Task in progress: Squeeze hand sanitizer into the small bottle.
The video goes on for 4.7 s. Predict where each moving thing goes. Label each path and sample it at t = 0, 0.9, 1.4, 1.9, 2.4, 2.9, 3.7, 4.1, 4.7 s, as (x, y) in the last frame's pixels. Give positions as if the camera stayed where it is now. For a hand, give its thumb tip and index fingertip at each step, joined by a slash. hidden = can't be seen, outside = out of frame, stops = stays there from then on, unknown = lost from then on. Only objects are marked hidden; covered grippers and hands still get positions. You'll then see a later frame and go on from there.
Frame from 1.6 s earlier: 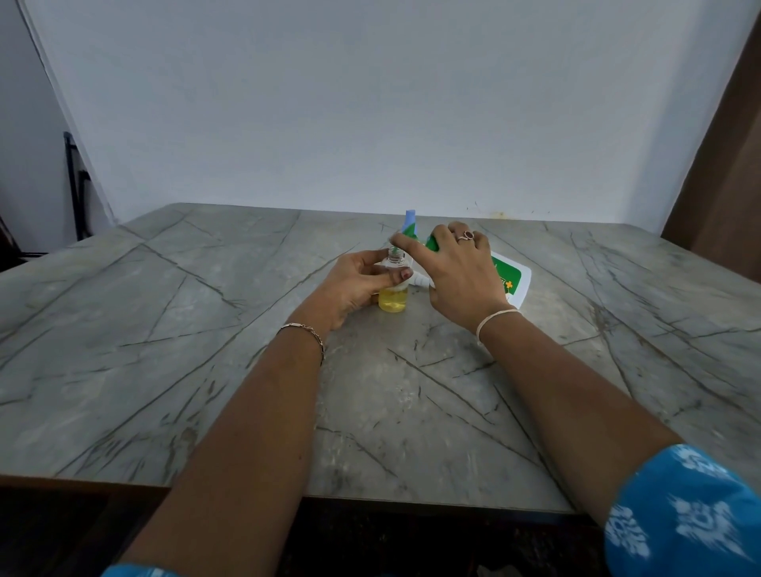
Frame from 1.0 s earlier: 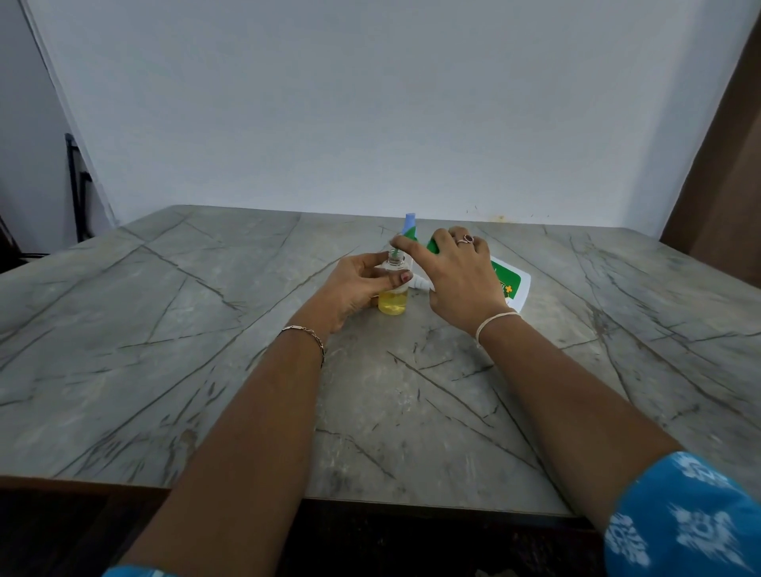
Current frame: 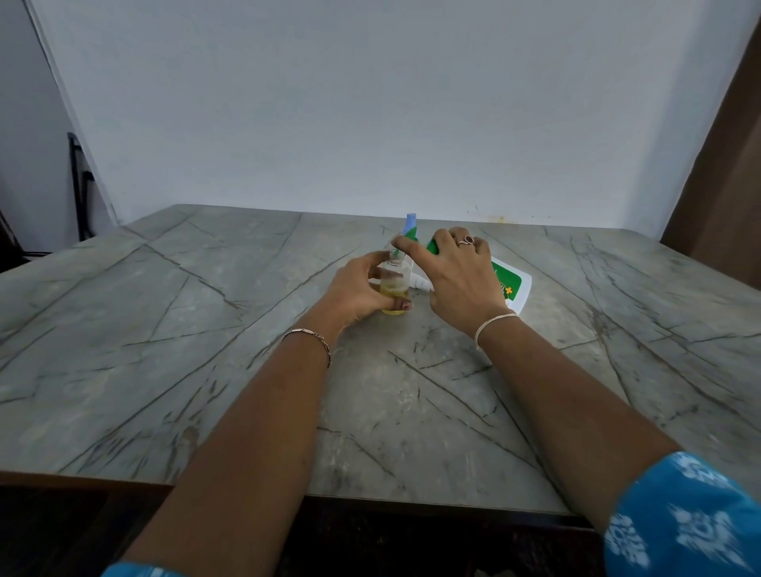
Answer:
right hand: (441, 286)/(406, 236) (436, 286)/(407, 238) (439, 286)/(407, 239) (437, 284)/(400, 227) (424, 293)/(414, 206) (430, 286)/(412, 225) (428, 287)/(406, 231) stops

